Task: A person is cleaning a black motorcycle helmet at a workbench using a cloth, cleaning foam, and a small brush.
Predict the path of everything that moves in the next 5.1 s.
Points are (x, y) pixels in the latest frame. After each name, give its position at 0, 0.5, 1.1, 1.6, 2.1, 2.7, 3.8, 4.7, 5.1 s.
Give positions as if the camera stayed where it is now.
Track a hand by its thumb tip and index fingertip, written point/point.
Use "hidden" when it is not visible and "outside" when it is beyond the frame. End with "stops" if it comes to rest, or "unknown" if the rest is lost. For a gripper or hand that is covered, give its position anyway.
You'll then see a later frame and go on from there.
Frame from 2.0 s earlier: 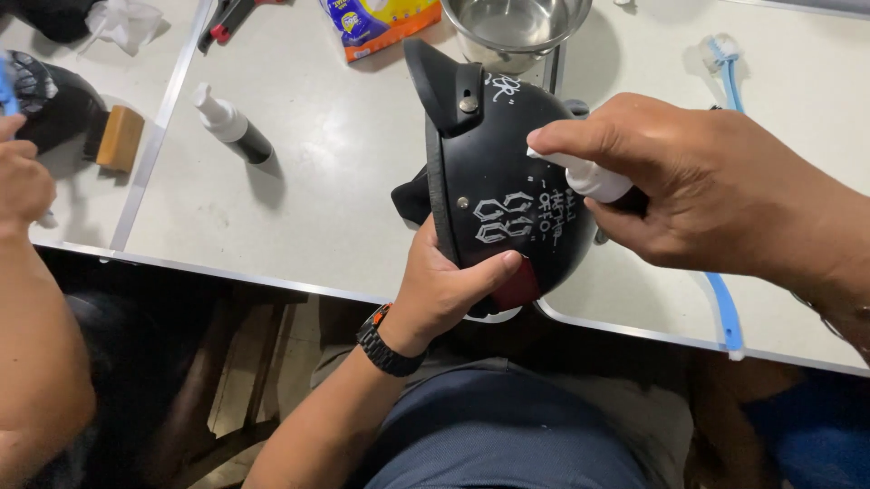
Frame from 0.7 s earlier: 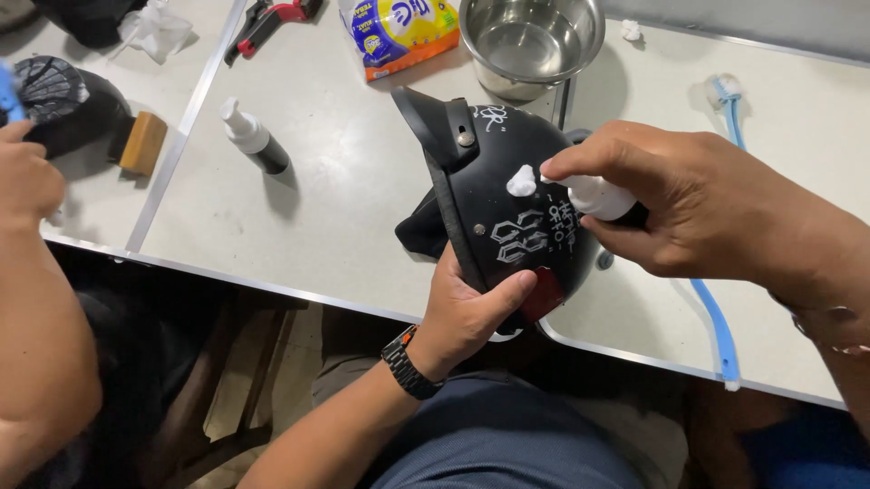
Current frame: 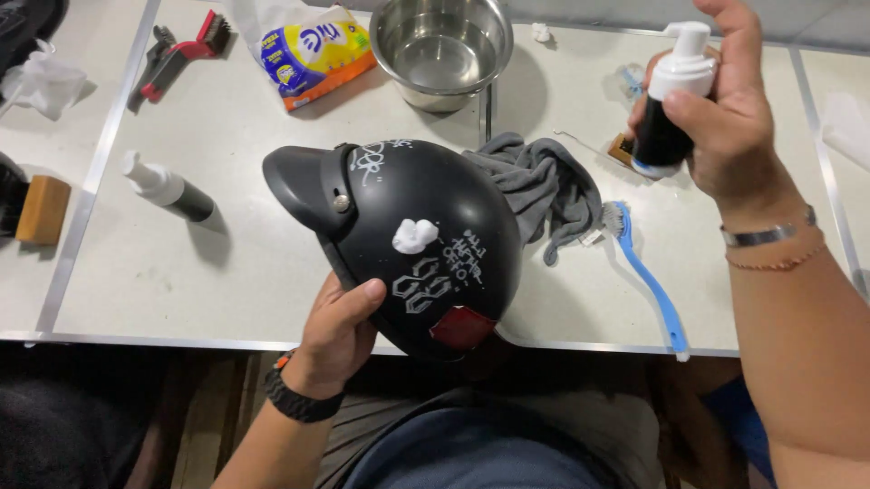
black motorcycle helmet: (415, 242) (427, 210) (453, 188) (442, 180) (442, 179) (436, 179) (446, 199) (442, 197) (422, 189)
black foam bottle with white pump: (673, 102) (592, 91) stops
long blue scrub brush: (644, 272) (644, 272) (634, 243) (553, 211) (540, 254) (564, 251) (539, 287) (535, 300) (537, 270)
left hand: (380, 283)/(400, 231) (458, 323)/(454, 294) (459, 278)/(467, 234) (444, 259)/(480, 238) (449, 261)/(480, 246) (425, 260)/(466, 242) (428, 290)/(449, 272) (437, 284)/(457, 264) (403, 256)/(442, 247)
right hand: (657, 102)/(680, 14) (581, 94)/(613, 40) (627, 251)/(633, 252) (552, 222)/(557, 188) (549, 249)/(548, 226) (572, 239)/(563, 222) (541, 267)/(525, 253) (546, 275)/(529, 259) (546, 242)/(530, 233)

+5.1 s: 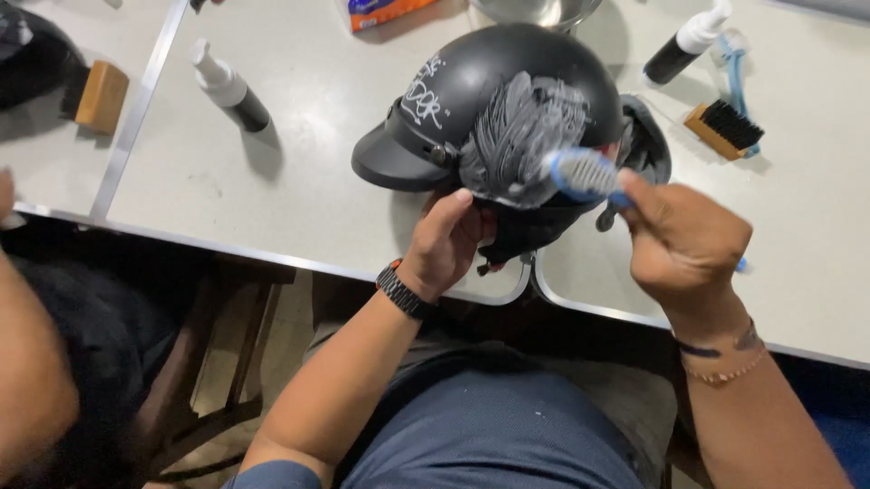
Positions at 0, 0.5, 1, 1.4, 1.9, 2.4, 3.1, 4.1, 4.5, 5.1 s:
black motorcycle helmet: (500, 120) (498, 112) (496, 126) (498, 134) (518, 148) (515, 143) (523, 116) (502, 136) (501, 150) (514, 147)
long blue scrub brush: (639, 206) (588, 199) (618, 184) (631, 187) (617, 222) (621, 209) (622, 239) (644, 160) (628, 204) (625, 221)
left hand: (469, 190)/(509, 187) (455, 187)/(490, 181) (450, 204)/(472, 218) (466, 219)/(479, 192) (498, 237)/(506, 243) (502, 232)/(515, 229) (482, 178)/(516, 193) (441, 220)/(475, 220) (456, 235)/(469, 209) (488, 240)/(501, 226)
right hand: (623, 195)/(613, 180) (595, 193)/(591, 171) (603, 184)/(606, 158) (640, 178)/(619, 149) (615, 207)/(591, 186) (609, 212)/(601, 192) (612, 223)/(609, 210) (612, 176)/(618, 163) (611, 195)/(621, 170) (613, 206)/(593, 183)

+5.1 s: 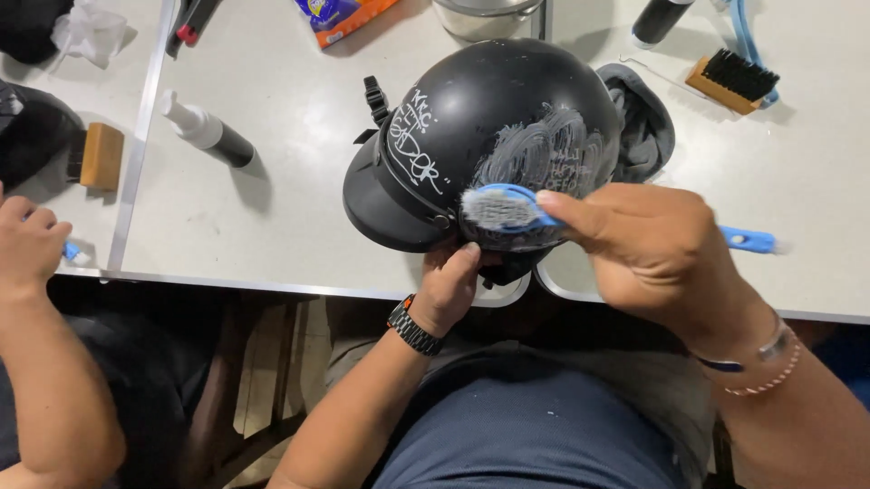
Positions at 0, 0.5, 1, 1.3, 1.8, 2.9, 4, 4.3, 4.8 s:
black motorcycle helmet: (492, 147) (495, 146) (488, 135) (480, 124) (481, 126) (478, 147) (500, 132) (505, 138) (500, 128)
long blue scrub brush: (598, 221) (606, 181) (654, 124) (660, 123) (632, 216) (621, 199) (655, 154) (630, 199) (618, 235)
left hand: (477, 246)/(491, 230) (495, 247)/(514, 255) (474, 236)/(483, 206) (448, 220)/(470, 206) (443, 209)/(482, 221) (448, 240)/(480, 234) (505, 234)/(515, 224) (512, 236)/(524, 227) (497, 221)/(511, 202)
right hand: (588, 204)/(554, 187) (611, 176)/(570, 158) (627, 133)/(621, 111) (637, 134)/(632, 114) (608, 216)/(613, 202) (604, 188)/(613, 163) (627, 162)/(584, 140) (623, 194)/(567, 162) (603, 224)/(604, 210)

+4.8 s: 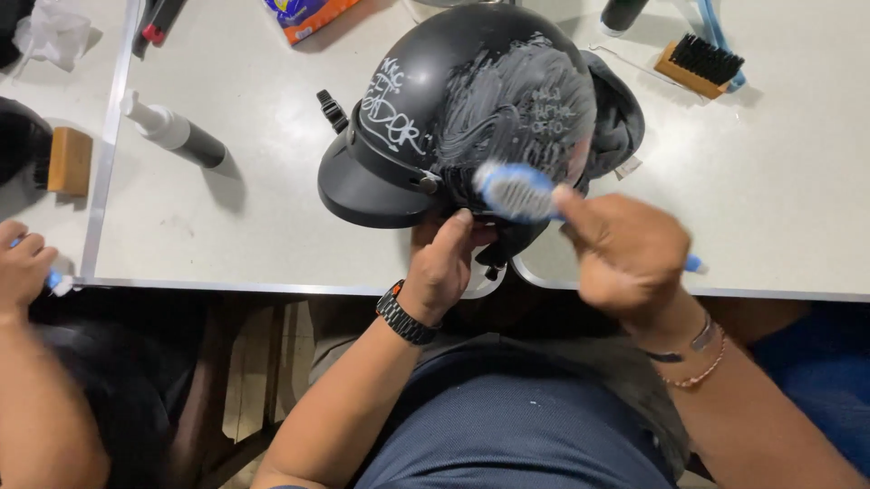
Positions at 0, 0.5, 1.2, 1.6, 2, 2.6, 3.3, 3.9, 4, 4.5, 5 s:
black motorcycle helmet: (465, 117) (451, 120) (444, 152) (458, 153) (425, 150) (369, 175) (385, 156) (379, 166) (381, 164) (377, 183) (382, 185)
long blue scrub brush: (578, 217) (598, 220) (587, 183) (552, 195) (685, 183) (727, 194) stops
gray cloth: (612, 117) (612, 117) (612, 117) (612, 117) (612, 117) (612, 117) (605, 118) (484, 170) (482, 172) (509, 178) (504, 181)
left hand: (466, 210)/(481, 191) (416, 210)/(448, 211) (430, 243)/(443, 222) (449, 237)/(453, 214) (397, 245)/(408, 222) (365, 270)/(373, 210) (426, 247)/(419, 243) (421, 251)/(432, 227) (423, 243)/(429, 216) (418, 263)/(421, 246) (422, 271)/(415, 232)
right hand: (568, 208)/(565, 194) (587, 218)/(599, 196) (568, 188)/(570, 159) (542, 190)/(526, 170) (659, 193)/(673, 166) (668, 149)/(709, 100) (673, 153)/(671, 54) (427, 261)/(403, 228) (425, 254)/(401, 217) (501, 186)/(480, 144) (521, 171)/(497, 128)

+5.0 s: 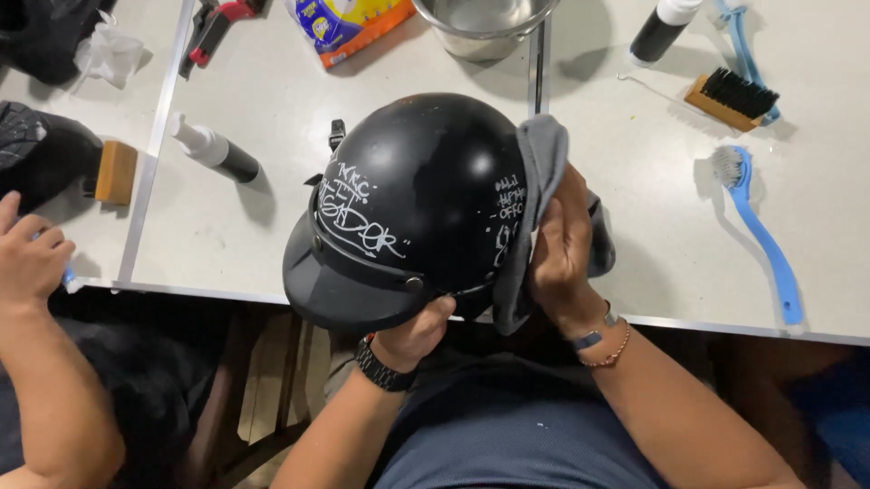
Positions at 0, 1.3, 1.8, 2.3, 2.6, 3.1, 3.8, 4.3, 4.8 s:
black motorcycle helmet: (415, 206) (435, 189) (443, 185) (451, 193) (460, 210) (475, 211) (450, 192) (429, 173) (477, 163)
gray cloth: (538, 211) (537, 227) (557, 242) (603, 205) (558, 224) (553, 252) (619, 188) (586, 218) (617, 221)
left hand: (449, 293)/(445, 254) (465, 282)/(482, 264) (442, 281)/(441, 221) (413, 276)/(396, 201) (404, 262)/(381, 200) (398, 276)/(371, 236) (441, 263)/(390, 227) (511, 263)/(501, 283) (452, 264)/(461, 204)
right hand: (556, 203)/(534, 159) (479, 282)/(483, 265) (512, 291)/(493, 274) (597, 204)/(582, 128) (539, 269)/(521, 221) (504, 308)/(501, 251) (661, 144)/(668, 111) (628, 185)/(622, 170) (629, 183)/(627, 161)

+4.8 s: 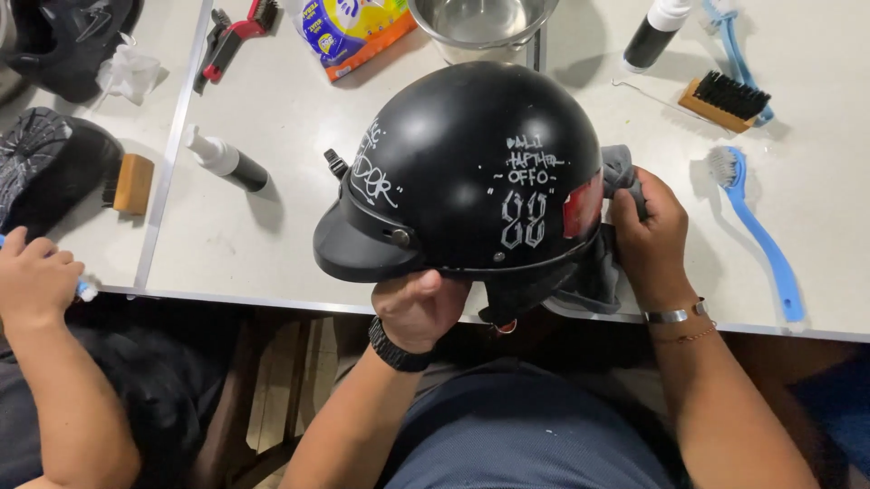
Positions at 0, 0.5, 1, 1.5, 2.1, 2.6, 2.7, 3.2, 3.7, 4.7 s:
black motorcycle helmet: (469, 170) (487, 181) (446, 202) (429, 221) (526, 218) (519, 177) (518, 154) (510, 152) (505, 164) (505, 164)
gray cloth: (608, 224) (617, 224) (622, 219) (583, 131) (624, 111) stops
left hand: (448, 265)/(455, 208) (422, 283)/(433, 197) (372, 290)/(385, 220) (491, 293)/(455, 249) (503, 327)/(479, 251) (478, 281)/(471, 246) (468, 256)/(450, 235) (469, 257)/(452, 231) (459, 266)/(437, 226) (510, 345)/(491, 326)
right hand: (622, 190)/(619, 169) (617, 188)/(617, 168) (603, 234)/(668, 162) (589, 177)/(595, 128) (619, 215)/(605, 191) (611, 184)/(595, 177) (604, 171)/(589, 164) (617, 199)/(605, 186) (609, 272)/(608, 251) (558, 355)/(559, 354)

